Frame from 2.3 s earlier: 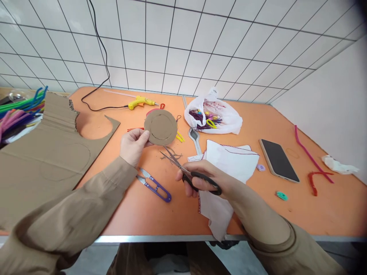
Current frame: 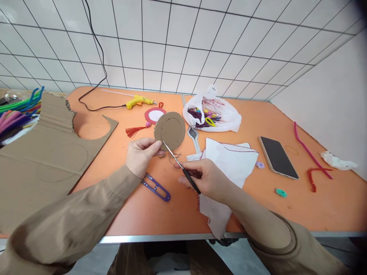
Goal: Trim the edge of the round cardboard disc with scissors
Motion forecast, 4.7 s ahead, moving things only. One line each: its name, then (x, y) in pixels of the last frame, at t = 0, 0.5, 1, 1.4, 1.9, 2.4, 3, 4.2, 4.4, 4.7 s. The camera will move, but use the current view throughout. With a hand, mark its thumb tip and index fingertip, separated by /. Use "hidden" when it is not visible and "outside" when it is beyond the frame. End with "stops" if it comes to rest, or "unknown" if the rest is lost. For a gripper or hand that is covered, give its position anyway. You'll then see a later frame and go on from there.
round cardboard disc: (170, 131) (169, 129) (169, 127) (166, 126) (177, 141) (177, 143) (169, 152) (155, 136) (152, 132) (151, 131)
black-handled scissors: (181, 166) (181, 164) (180, 165) (197, 147) (203, 139) (203, 136) (193, 148) (193, 149) (189, 155) (187, 160)
left hand: (167, 141)/(163, 142) (163, 137)/(159, 141) (162, 137)/(156, 141) (161, 139)/(158, 139) (177, 153)/(174, 150) (172, 146)/(172, 150) (173, 150)/(175, 144) (157, 132)/(155, 126) (153, 129)/(150, 124) (152, 127)/(149, 122)
right hand: (177, 180)/(186, 184) (179, 178)/(189, 181) (178, 178)/(186, 182) (186, 157)/(186, 149) (189, 148)/(190, 139) (188, 149)/(188, 138) (181, 159)/(179, 145) (194, 152)/(181, 148) (193, 158)/(176, 158) (192, 162)/(173, 164)

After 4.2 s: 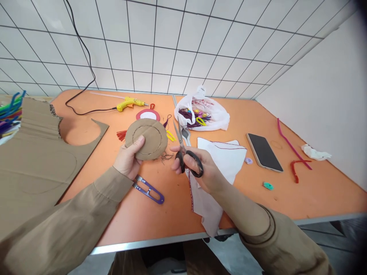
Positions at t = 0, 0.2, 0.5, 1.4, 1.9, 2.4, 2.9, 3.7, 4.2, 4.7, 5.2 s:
round cardboard disc: (146, 139) (143, 135) (141, 134) (145, 138) (141, 135) (144, 136) (147, 141) (148, 143) (147, 143) (166, 148) (160, 145)
black-handled scissors: (183, 150) (179, 157) (177, 162) (175, 162) (174, 162) (176, 161) (177, 163) (176, 162) (180, 157) (190, 144) (188, 143)
left hand: (147, 135)/(146, 129) (143, 132)/(141, 127) (142, 131)/(139, 125) (147, 142)/(143, 127) (143, 138)/(139, 124) (147, 139)/(144, 126) (142, 137)/(144, 127) (142, 136)/(145, 130) (143, 136)/(145, 129) (161, 149)/(166, 146) (159, 145)/(161, 139)
right hand: (183, 154)/(172, 150) (182, 160)/(168, 161) (181, 164)/(165, 167) (176, 164)/(163, 164) (176, 166)/(165, 165) (180, 165)/(165, 163) (176, 166)/(166, 164) (172, 168)/(168, 161) (178, 160)/(170, 157) (178, 153)/(176, 145) (178, 151)/(177, 144)

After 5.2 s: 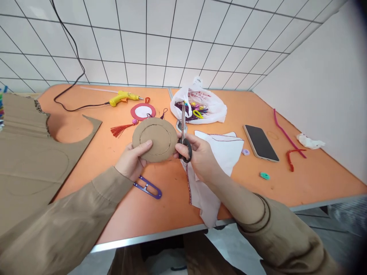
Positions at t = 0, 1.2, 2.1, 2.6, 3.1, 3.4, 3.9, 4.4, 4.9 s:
round cardboard disc: (155, 140) (140, 132) (141, 134) (140, 137) (140, 138) (140, 138) (143, 139) (156, 166) (170, 164)
black-handled scissors: (184, 136) (172, 153) (174, 153) (173, 153) (173, 154) (174, 153) (180, 144) (177, 154) (191, 133)
left hand: (153, 139)/(156, 134) (143, 136)/(139, 121) (142, 137)/(139, 125) (138, 130)/(139, 125) (136, 130)/(138, 125) (135, 131)/(139, 125) (134, 128)/(140, 124) (160, 149)/(159, 149) (165, 155)/(159, 158)
right hand: (173, 144)/(172, 138) (171, 159)/(163, 159) (171, 161)/(167, 159) (170, 162)/(166, 159) (170, 161)/(167, 160) (171, 161)/(166, 159) (172, 153)/(169, 145) (169, 166)/(164, 153) (179, 143)/(179, 131)

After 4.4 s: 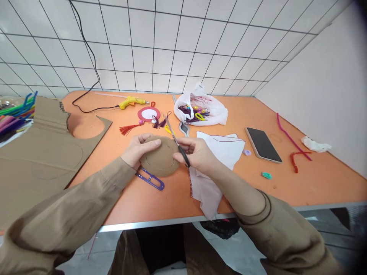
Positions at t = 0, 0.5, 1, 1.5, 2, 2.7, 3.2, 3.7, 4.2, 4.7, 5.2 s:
round cardboard disc: (160, 157) (173, 155) (173, 145) (173, 148) (169, 135) (163, 147) (164, 142) (168, 153) (166, 140) (162, 140) (144, 123)
black-handled scissors: (179, 147) (192, 128) (190, 129) (189, 129) (192, 128) (184, 136) (189, 132) (188, 132) (193, 131) (189, 133) (178, 148)
left hand: (164, 141)/(163, 142) (168, 146)/(164, 151) (165, 149)/(166, 150) (164, 160)/(163, 162) (163, 151)/(164, 151) (162, 142)/(165, 138) (164, 146)/(166, 136) (167, 158)/(171, 147) (161, 140)/(162, 138) (167, 149)/(168, 134) (145, 128)/(144, 116)
right hand: (172, 156)/(167, 146) (181, 137)/(182, 128) (181, 137)/(182, 127) (179, 140)/(180, 128) (181, 137)/(182, 127) (174, 147)/(176, 133) (175, 144)/(180, 131) (178, 143)/(180, 133) (180, 140)/(184, 132) (175, 142)/(181, 134) (180, 148)/(170, 153)

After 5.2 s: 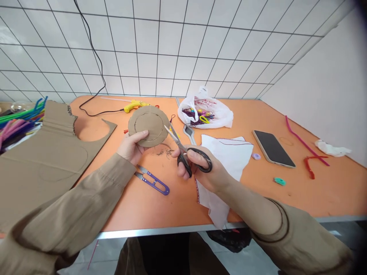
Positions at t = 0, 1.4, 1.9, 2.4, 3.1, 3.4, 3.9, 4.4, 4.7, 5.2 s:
left hand: (150, 130)/(148, 119) (155, 134)/(150, 121) (157, 135)/(153, 125) (157, 136)/(153, 125) (158, 137)/(154, 125) (158, 137)/(154, 125) (158, 136)/(155, 126) (160, 137)/(154, 122) stops
right hand: (186, 150)/(175, 156) (180, 152)/(173, 156) (176, 154)/(171, 158) (179, 152)/(172, 157) (177, 152)/(171, 157) (177, 152)/(173, 157) (181, 150)/(174, 157) (177, 153)/(174, 157) stops

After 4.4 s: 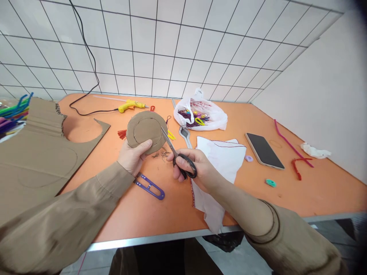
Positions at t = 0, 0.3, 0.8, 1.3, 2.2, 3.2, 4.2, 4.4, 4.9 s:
left hand: (155, 140)/(149, 124) (155, 141)/(149, 126) (154, 140)/(149, 125) (154, 139)/(149, 126) (150, 138)/(144, 126) (152, 139)/(149, 127) (145, 130)/(143, 122) (144, 129)/(142, 121) (147, 132)/(145, 124)

